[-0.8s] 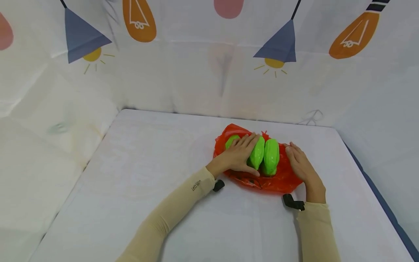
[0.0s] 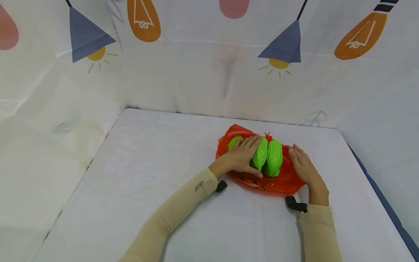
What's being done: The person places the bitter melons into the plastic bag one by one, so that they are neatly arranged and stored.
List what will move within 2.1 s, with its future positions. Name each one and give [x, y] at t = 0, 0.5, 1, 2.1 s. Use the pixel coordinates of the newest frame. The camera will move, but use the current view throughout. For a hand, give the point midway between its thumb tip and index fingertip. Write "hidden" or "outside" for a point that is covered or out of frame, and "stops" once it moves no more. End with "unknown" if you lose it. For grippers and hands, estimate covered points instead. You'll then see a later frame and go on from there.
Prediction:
left hand: [265, 157] [263, 149] [260, 147] [263, 154]

